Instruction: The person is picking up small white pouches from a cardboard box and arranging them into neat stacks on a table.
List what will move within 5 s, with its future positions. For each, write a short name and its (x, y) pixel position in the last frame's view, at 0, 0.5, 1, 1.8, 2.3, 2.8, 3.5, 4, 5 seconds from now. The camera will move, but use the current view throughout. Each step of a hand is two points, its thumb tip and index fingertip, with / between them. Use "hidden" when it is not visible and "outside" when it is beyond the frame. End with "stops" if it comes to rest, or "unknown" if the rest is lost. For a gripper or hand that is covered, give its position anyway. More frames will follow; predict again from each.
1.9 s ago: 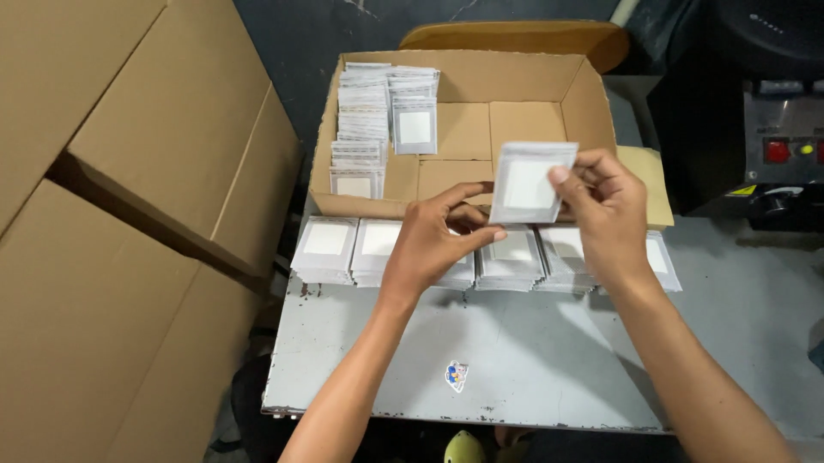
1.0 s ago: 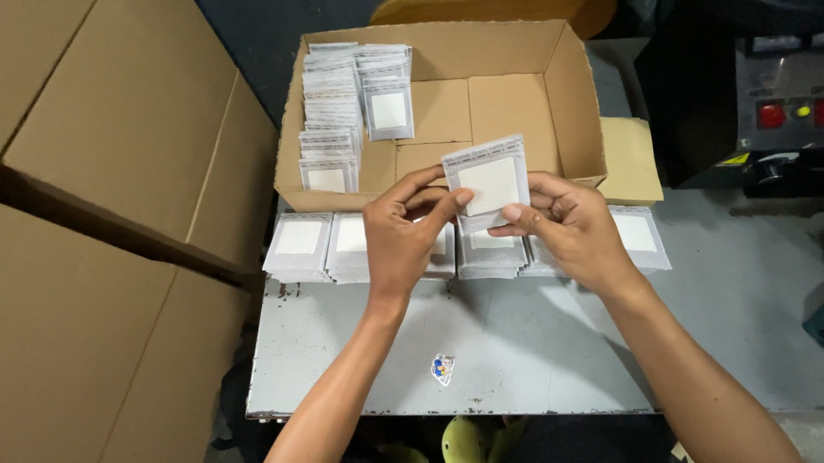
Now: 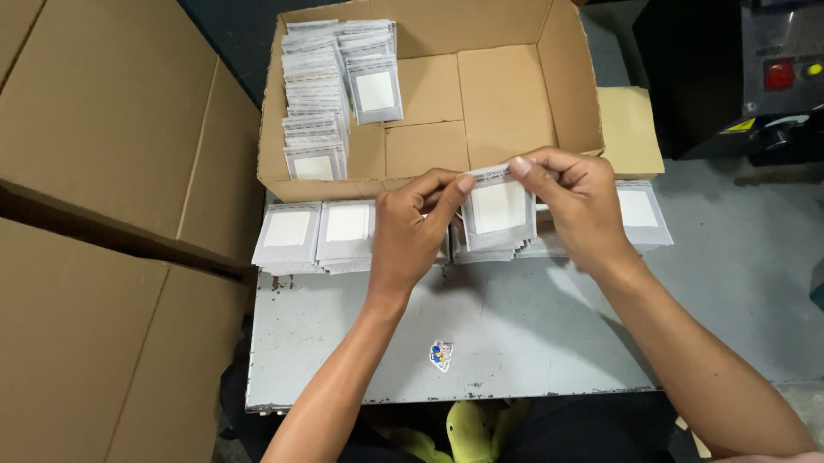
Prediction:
small white pouch: (497, 207) (495, 179) (509, 163) (508, 190) (494, 204) (497, 215) (491, 184) (491, 169) (525, 171)
left hand: (468, 180)/(476, 188) (472, 184)/(452, 148) (507, 230)/(472, 150) (457, 166)/(454, 150) (476, 191)/(443, 139) (478, 189)/(462, 151) (486, 195)/(453, 144) (487, 203)/(444, 128) (448, 162)/(443, 132)
right hand: (511, 163)/(505, 176) (493, 185)/(505, 149) (513, 158)/(523, 140) (492, 196)/(511, 181) (541, 163)/(521, 128) (502, 176)/(509, 145) (514, 166)/(525, 116) (489, 193)/(523, 101) (512, 183)/(525, 166)

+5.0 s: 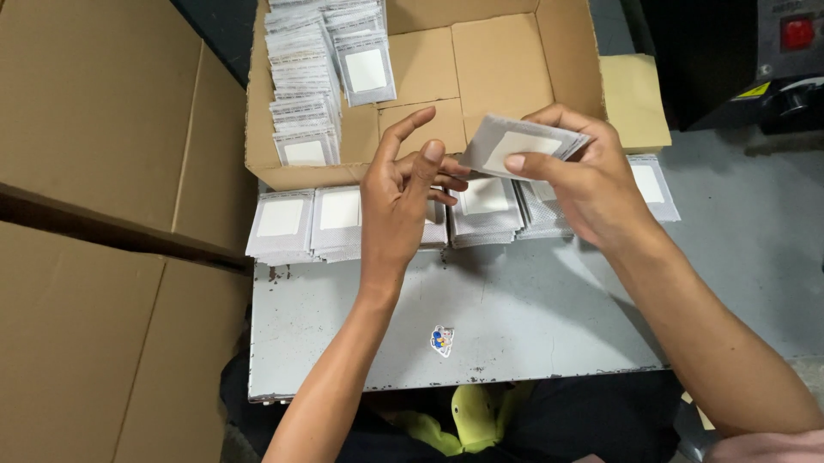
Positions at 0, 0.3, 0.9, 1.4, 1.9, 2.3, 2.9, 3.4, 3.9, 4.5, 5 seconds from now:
small white pouch: (521, 149) (505, 151) (496, 175) (499, 177) (493, 185) (487, 164) (490, 142) (615, 92) (650, 176) (631, 186) (640, 190)
left hand: (438, 141)/(433, 110) (439, 144)/(440, 117) (480, 172)/(471, 168) (466, 163)/(471, 175) (459, 161)/(471, 172) (487, 191)/(452, 131) (481, 190)/(438, 113) (480, 199)/(472, 152) (497, 206)/(492, 180) (501, 205)/(501, 182) (528, 243)/(511, 207)
right hand: (508, 162)/(522, 144) (499, 170)/(517, 126) (487, 167)/(499, 171) (513, 136)/(506, 159) (508, 152)/(507, 147) (491, 162)/(505, 118) (505, 154)/(521, 122) (640, 99)/(676, 50) (679, 171)/(685, 161) (654, 183)/(662, 169) (614, 237)/(624, 195)

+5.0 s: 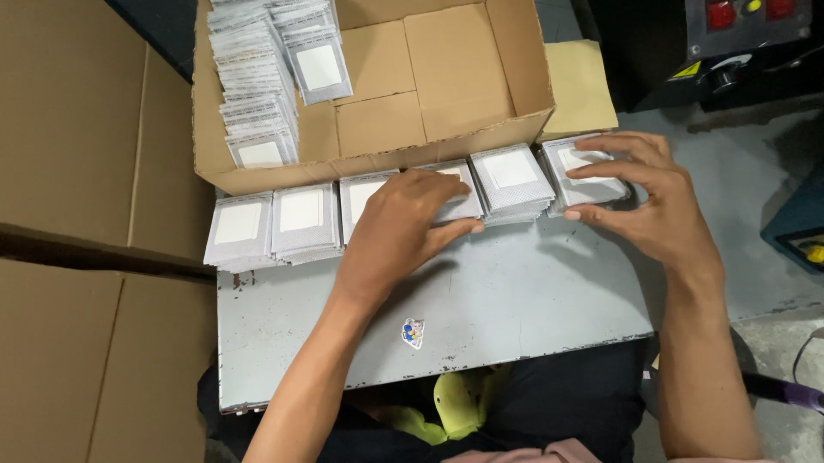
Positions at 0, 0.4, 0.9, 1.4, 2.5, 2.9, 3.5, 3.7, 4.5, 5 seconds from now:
small white pouch: (319, 69) (319, 69) (319, 69) (319, 69) (308, 73) (313, 63) (378, 159) (427, 176) (449, 178) (474, 140)
left hand: (482, 229)/(464, 196) (476, 226)/(461, 200) (449, 182)/(423, 159) (264, 138)/(274, 110) (249, 143)/(247, 126) (251, 144)/(242, 123) (340, 146)/(333, 150) (395, 163)/(386, 168) (410, 155)/(413, 170) (458, 195)/(428, 141)
right hand: (565, 218)/(571, 177) (566, 213)/(569, 176) (664, 162)/(654, 135) (540, 109)/(546, 107) (299, 81)/(338, 69) (316, 72)/(321, 54) (387, 167)/(396, 146) (429, 153)/(436, 150) (459, 161)/(459, 149) (480, 131)/(489, 123)

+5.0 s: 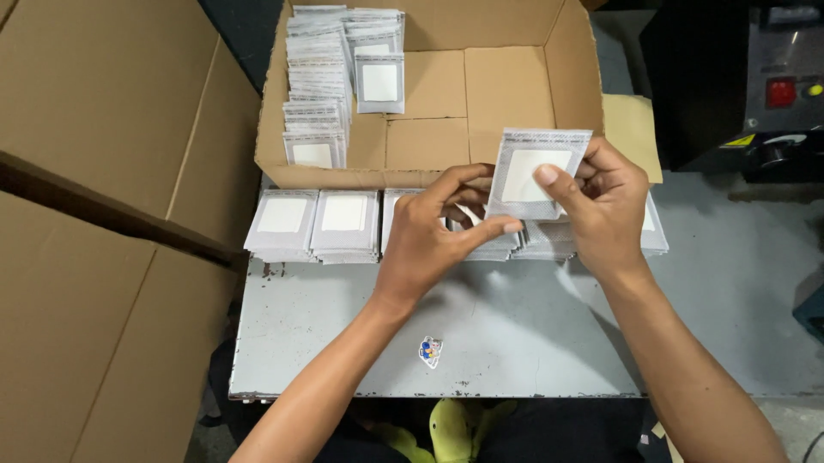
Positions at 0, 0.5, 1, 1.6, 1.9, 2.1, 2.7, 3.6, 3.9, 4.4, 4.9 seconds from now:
small white pouch: (536, 175) (515, 167) (521, 169) (513, 203) (500, 205) (515, 188) (505, 198) (351, 356) (286, 352) (254, 328) (250, 322)
left hand: (516, 225)/(495, 169) (505, 205)/(476, 157) (490, 196)/(486, 172) (486, 187)/(484, 188) (479, 191)/(477, 179) (498, 216)/(484, 168) (458, 221)/(459, 218) (304, 395)/(297, 382) (237, 385)/(230, 375) (196, 356)/(187, 346) (182, 349)/(182, 338)
right hand: (543, 167)/(551, 162) (511, 204)/(529, 149) (546, 167)/(544, 164) (531, 177)/(534, 180) (506, 207)/(520, 200) (517, 191)/(528, 182) (500, 208)/(528, 176) (378, 353)/(373, 342) (307, 354)/(303, 341) (268, 350)/(257, 332) (249, 363)/(243, 333)

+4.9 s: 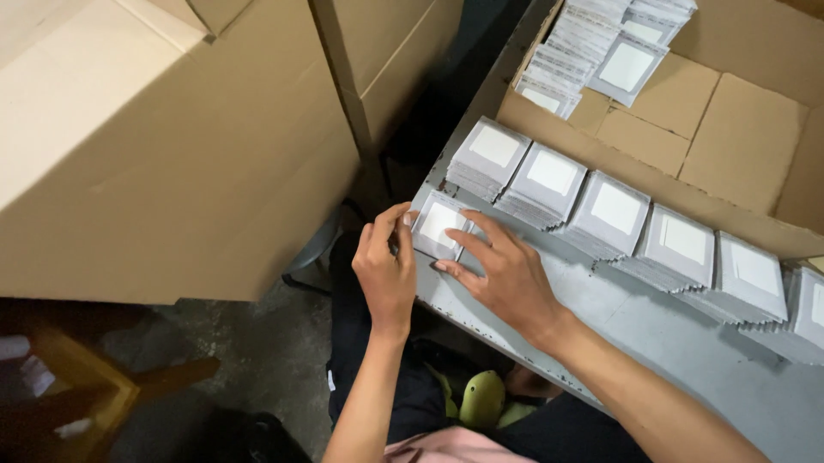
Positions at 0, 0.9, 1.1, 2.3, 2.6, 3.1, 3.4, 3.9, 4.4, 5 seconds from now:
small white pouch: (627, 68) (627, 68) (627, 68) (627, 70) (659, 51) (589, 237) (556, 293) (551, 299) (552, 307) (558, 310)
left hand: (402, 219)/(409, 210) (410, 216)/(415, 207) (408, 218)/(411, 206) (442, 227)/(446, 215) (446, 221)/(453, 210) (624, 221)/(600, 197) (576, 266)/(570, 271) (558, 271)/(561, 281) (568, 287)/(566, 293) (567, 289)/(564, 294)
right hand: (442, 259)/(449, 232) (443, 255)/(455, 226) (451, 254)/(463, 227) (634, 80)/(653, 81) (684, 64)/(721, 60) (632, 258)/(646, 230) (591, 280)/(591, 280) (583, 284)/(581, 291) (583, 296)/(583, 292) (611, 290)/(594, 301)

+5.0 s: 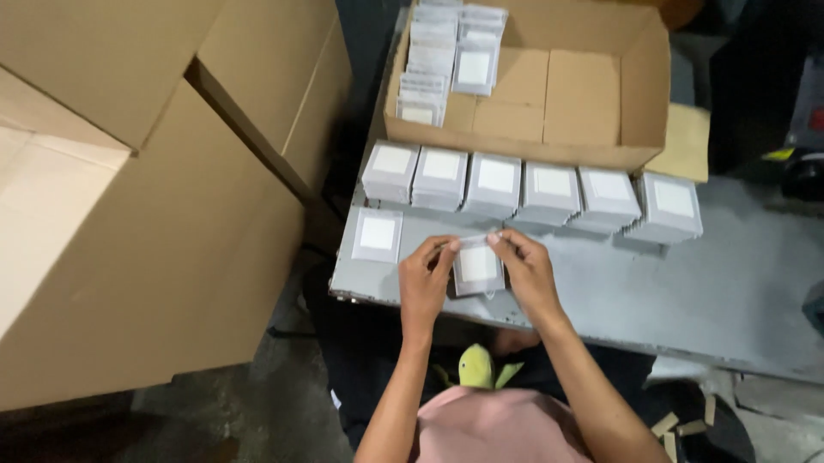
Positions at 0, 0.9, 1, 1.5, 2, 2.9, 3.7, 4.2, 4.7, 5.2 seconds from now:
small white pouch: (478, 265) (470, 246) (472, 242) (470, 226) (475, 228) (476, 228) (470, 245) (469, 253) (468, 238) (466, 221)
left hand: (457, 242)/(462, 247) (467, 252)/(458, 249) (474, 253)/(457, 240) (471, 251)/(457, 236) (456, 236)/(461, 251) (452, 224)/(457, 233) (463, 237)/(438, 210) (457, 229)/(444, 212) (465, 238)/(442, 210) (460, 235)/(434, 211)
right hand: (492, 233)/(485, 245) (474, 255)/(480, 242) (474, 252)/(478, 245) (482, 244)/(485, 229) (491, 229)/(484, 226) (472, 242)/(482, 231) (472, 249)/(488, 212) (487, 230)/(489, 211) (467, 246)/(485, 209) (479, 243)/(493, 213)

